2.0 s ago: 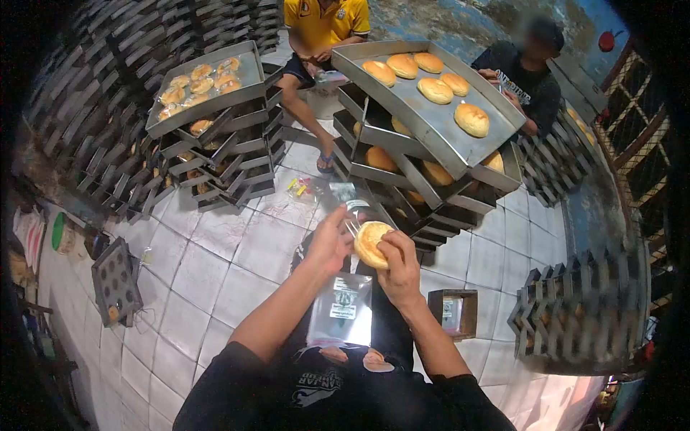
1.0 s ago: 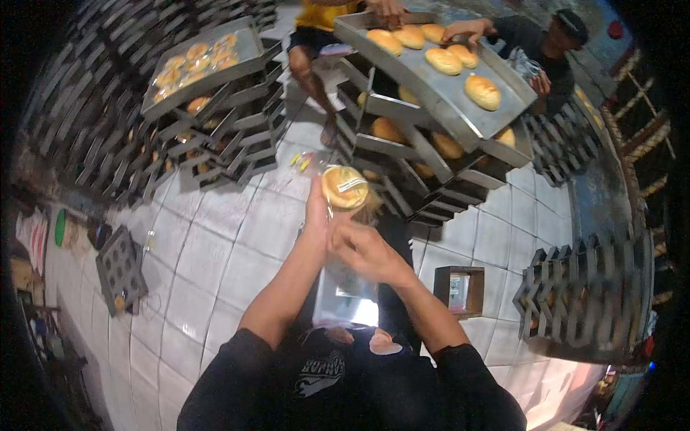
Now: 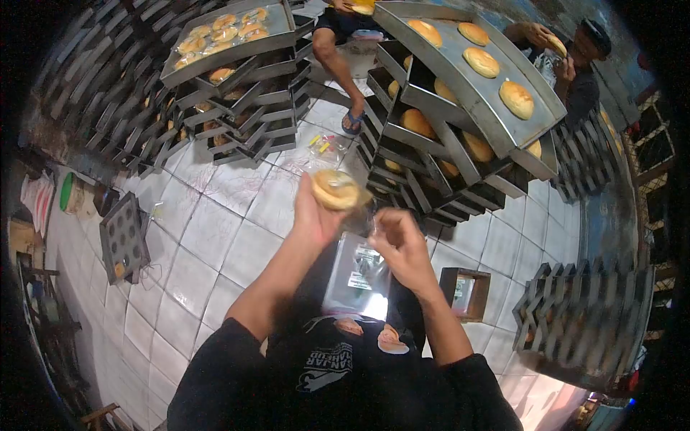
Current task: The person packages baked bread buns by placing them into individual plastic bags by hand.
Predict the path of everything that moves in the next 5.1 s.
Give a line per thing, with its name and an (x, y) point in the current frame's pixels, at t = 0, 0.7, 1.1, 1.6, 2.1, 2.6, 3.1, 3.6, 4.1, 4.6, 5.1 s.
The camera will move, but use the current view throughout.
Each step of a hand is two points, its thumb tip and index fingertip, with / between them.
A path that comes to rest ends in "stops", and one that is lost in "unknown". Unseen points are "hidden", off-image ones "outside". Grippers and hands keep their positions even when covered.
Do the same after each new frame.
round golden bun: (335, 190) (367, 207) (369, 218) (364, 211) (497, 108) stops
clear printed plastic bag: (340, 194) (368, 200) (368, 211) (364, 211) (497, 108) stops
round golden bun: (425, 32) (425, 32) (425, 32) (425, 32) (425, 32) (425, 32) (425, 32) (435, 27) (365, 218) (364, 189) (353, 166)
clear printed plastic bag: hidden hidden hidden hidden hidden (355, 271) (344, 214) (341, 211) (351, 177) (356, 178) (352, 168)
left hand: (307, 172)/(338, 169) (351, 175)/(354, 179) (347, 168)/(354, 177) (333, 200)/(341, 203) (360, 261)/(365, 234) (358, 266)/(360, 270) (335, 221)/(337, 232) (328, 217)/(337, 222) (335, 160)/(341, 164) (361, 194)/(375, 190) (322, 157)/(356, 149)
right hand: (370, 242)/(382, 228) (402, 192)/(395, 193) (398, 181)/(400, 195) (385, 227)/(372, 228) (510, 203)/(527, 187) (414, 266)/(414, 246) (427, 9)/(435, 14) (426, 17)/(434, 17) (372, 241)/(375, 218) (369, 229)/(370, 199) (369, 218)/(369, 204)

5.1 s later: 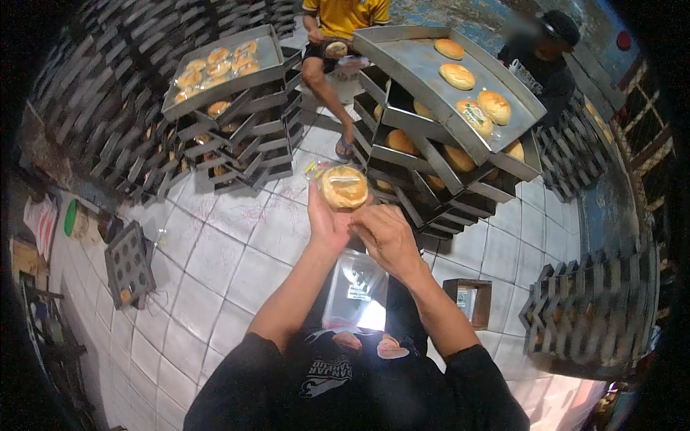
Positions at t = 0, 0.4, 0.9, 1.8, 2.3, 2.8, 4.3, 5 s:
round golden bun: (344, 187) (325, 207) (356, 233) (440, 131) (440, 82) stops
clear printed plastic bag: (344, 190) (330, 211) (358, 230) (437, 131) (440, 82) stops
round golden bun: (494, 107) (494, 107) (494, 107) (494, 107) (494, 107) (494, 107) (339, 230) (340, 195)
clear printed plastic bag: hidden hidden hidden hidden (366, 287) (342, 224) (337, 204) (337, 193)
left hand: (313, 180)/(344, 171) (290, 196)/(321, 188) (334, 207)/(342, 206) (360, 206)/(357, 188) (354, 289)/(361, 274) (339, 242)/(346, 248) (332, 201)/(350, 203) (317, 190)/(344, 182)
right hand: (358, 232)/(356, 218) (354, 250)/(361, 233) (366, 208)/(368, 212) (464, 144)/(485, 116) (384, 288)/(384, 277) (502, 87)/(510, 98) (343, 258)/(342, 231) (346, 233)/(341, 216)

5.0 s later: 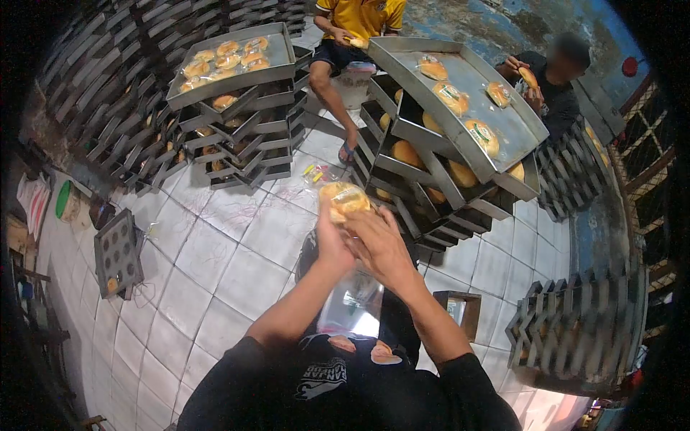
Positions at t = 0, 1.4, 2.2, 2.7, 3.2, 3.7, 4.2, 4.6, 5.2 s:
round golden bun: (346, 203) (336, 216) (332, 215) (333, 213) (340, 213) (345, 242) (350, 249) (342, 236) (478, 167)
clear printed plastic bag: (345, 200) (336, 219) (333, 218) (334, 217) (341, 216) (345, 239) (349, 242) (342, 236) (477, 166)
left hand: (324, 195)/(351, 190) (309, 206)/(335, 199) (305, 201)/(327, 192) (308, 201)/(331, 193) (315, 200)/(335, 193) (322, 219)/(342, 221) (322, 205)/(332, 215) (309, 235)/(313, 242) (359, 237)/(358, 220)
right hand: (352, 241)/(348, 224) (336, 262)/(342, 259) (351, 258)/(357, 255) (342, 258)/(349, 257) (339, 261)/(349, 260) (366, 242)/(368, 237) (372, 210)/(378, 227) (370, 238)/(373, 255) (486, 187)/(519, 163)

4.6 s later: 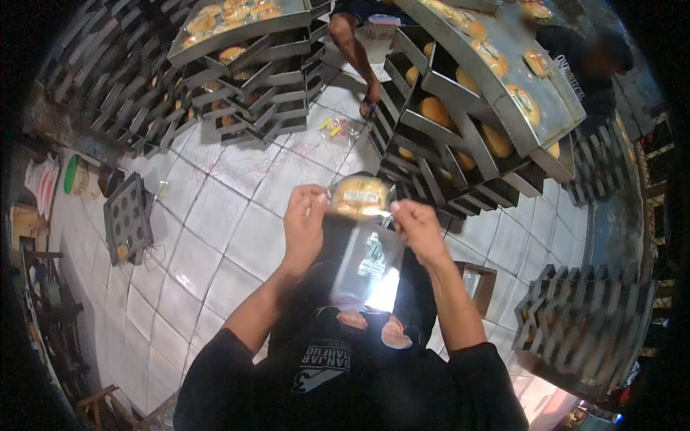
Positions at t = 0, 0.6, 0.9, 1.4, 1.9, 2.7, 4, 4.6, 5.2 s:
round golden bun: (360, 199) (524, 139) (577, 99) hidden hidden hidden hidden hidden hidden
clear printed plastic bag: (360, 199) (522, 138) (577, 99) hidden hidden hidden hidden hidden hidden
round golden bun: hidden hidden hidden (533, 116) (517, 118) (415, 202) (342, 166) (356, 178) (367, 208)
clear printed plastic bag: hidden hidden (379, 269) (379, 262) (368, 188) (387, 142) (345, 169) (358, 182) (368, 204)
left hand: (322, 198)/(327, 206) (380, 204)/(380, 184) (365, 261)/(375, 247) (373, 232)/(375, 237) (365, 208)/(372, 209) (385, 152)/(394, 156) (311, 152)/(346, 144) (325, 154)/(354, 151) (350, 177)/(359, 177)
right hand: (392, 205)/(395, 224) (536, 166)/(576, 146) (460, 240)/(471, 218) (466, 235)/(475, 219) (512, 95)/(521, 101) (420, 223)/(424, 209) (367, 234)/(378, 238) (357, 255)/(372, 253) (396, 189)/(393, 194)

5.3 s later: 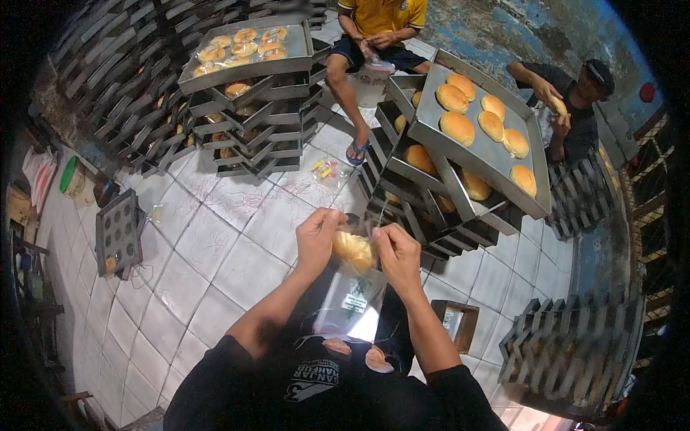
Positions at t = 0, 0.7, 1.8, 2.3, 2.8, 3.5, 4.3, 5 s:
round golden bun: (354, 250) (388, 239) hidden hidden (497, 151) stops
clear printed plastic bag: (355, 245) (386, 239) hidden hidden (497, 151) stops
round golden bun: (457, 128) (457, 128) (457, 128) (453, 124) (383, 240) (359, 205) (341, 212) (340, 243)
clear printed plastic bag: hidden hidden (349, 225) (351, 221) (362, 197) (356, 202) (340, 215) (339, 243)
left hand: (337, 213)/(345, 220) (356, 226)/(364, 230) (345, 244)/(349, 252) (336, 236)/(342, 237) (356, 197)/(365, 204) (347, 202)/(361, 196) (311, 195)/(342, 194) (316, 219)/(334, 219)
right hand: (379, 226)/(380, 237) (388, 259)/(401, 239) (484, 117)/(479, 118) (450, 132)/(457, 116) (386, 259)/(387, 244) (365, 236)/(362, 211) (334, 307)/(350, 301) (351, 264)/(358, 250)

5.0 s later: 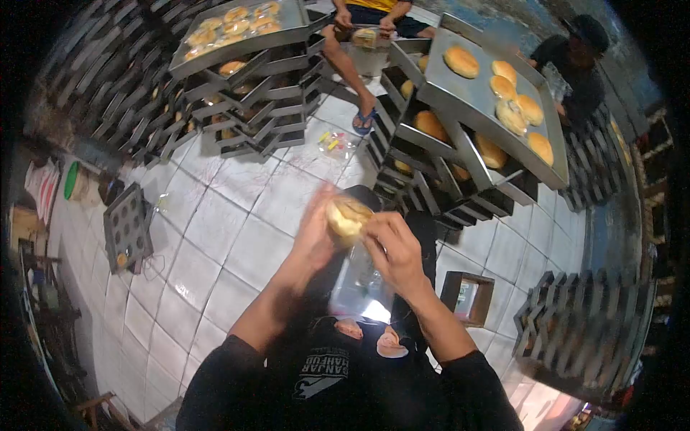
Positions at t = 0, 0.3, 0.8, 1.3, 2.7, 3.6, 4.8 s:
round golden bun: (349, 218) (364, 213) (363, 227) (387, 219) (453, 82) stops
clear printed plastic bag: (349, 218) (364, 211) (362, 216) (387, 219) (453, 82) stops
round golden bun: (540, 148) (540, 148) (540, 148) (540, 148) (543, 146) (358, 212) (364, 218)
clear printed plastic bag: hidden hidden hidden hidden (363, 195) (359, 177) (364, 212)
left hand: (323, 194)/(342, 192) (345, 185)/(353, 182) (330, 176)/(342, 185) (350, 212)/(356, 208) (355, 215)/(362, 221) (353, 183)/(372, 187) (347, 186)/(363, 185)
right hand: (363, 240)/(369, 225) (383, 204)/(384, 201) (399, 183)/(397, 194) (383, 241)/(386, 225) (539, 138)/(543, 140) (354, 250)/(356, 228) (386, 206)/(389, 204)

